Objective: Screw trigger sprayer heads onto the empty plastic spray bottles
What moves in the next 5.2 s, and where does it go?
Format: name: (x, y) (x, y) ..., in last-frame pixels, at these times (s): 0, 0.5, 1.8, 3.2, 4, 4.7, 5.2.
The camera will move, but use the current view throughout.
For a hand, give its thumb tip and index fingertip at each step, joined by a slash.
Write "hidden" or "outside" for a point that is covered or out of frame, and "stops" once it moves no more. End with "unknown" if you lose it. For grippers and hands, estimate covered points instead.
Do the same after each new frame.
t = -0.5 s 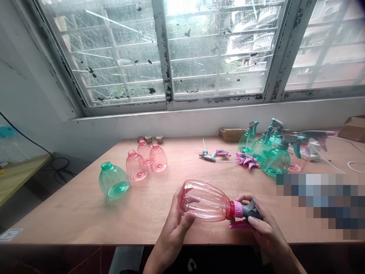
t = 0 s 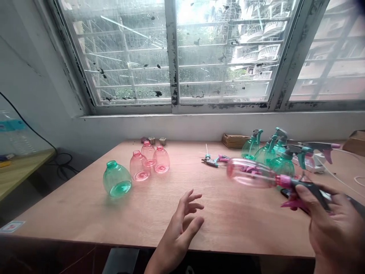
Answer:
translucent pink bottle: (161, 160) (161, 160) (161, 160) (170, 169) (190, 200) (193, 198) (203, 202)
pink and grey trigger sprayer head: (249, 166) (249, 166) (249, 166) (231, 165) (260, 197) (225, 198) (239, 213)
left hand: (200, 216)/(197, 192) (200, 216)/(200, 195) (207, 221)/(212, 208) (177, 158)/(175, 146) (187, 206)/(199, 186) (192, 209)/(195, 185) (209, 217)/(194, 186)

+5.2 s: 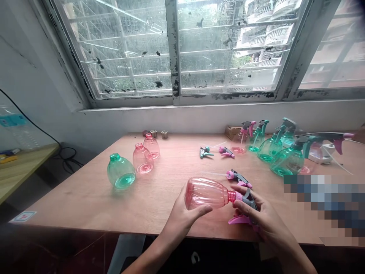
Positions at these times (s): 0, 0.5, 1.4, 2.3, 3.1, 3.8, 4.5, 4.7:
pink and grey trigger sprayer head: (244, 203) (244, 204) (247, 205) (248, 208) stops
left hand: (213, 207)/(197, 178) (202, 197)/(190, 174) (209, 208)/(191, 175) (211, 213)/(189, 174) (212, 212)/(191, 174) (208, 203)/(195, 178) (209, 209)/(192, 174) (212, 209)/(193, 173)
right hand: (236, 198)/(234, 189) (229, 202)/(229, 198) (234, 201)/(234, 197) (232, 208)/(233, 203) (233, 207)/(235, 204) (229, 210)/(231, 202) (232, 208)/(234, 199) (231, 207)/(234, 201)

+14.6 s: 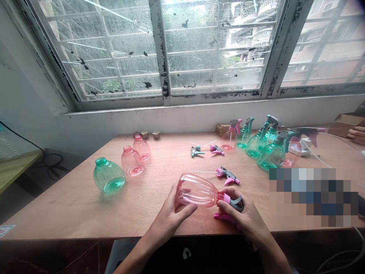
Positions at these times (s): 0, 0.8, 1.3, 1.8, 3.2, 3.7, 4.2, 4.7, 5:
left hand: (196, 202)/(186, 177) (196, 202)/(186, 177) (196, 202)/(186, 177) (195, 202)/(185, 178) (196, 207)/(183, 176) (196, 208)/(182, 177) (197, 208)/(185, 180) stops

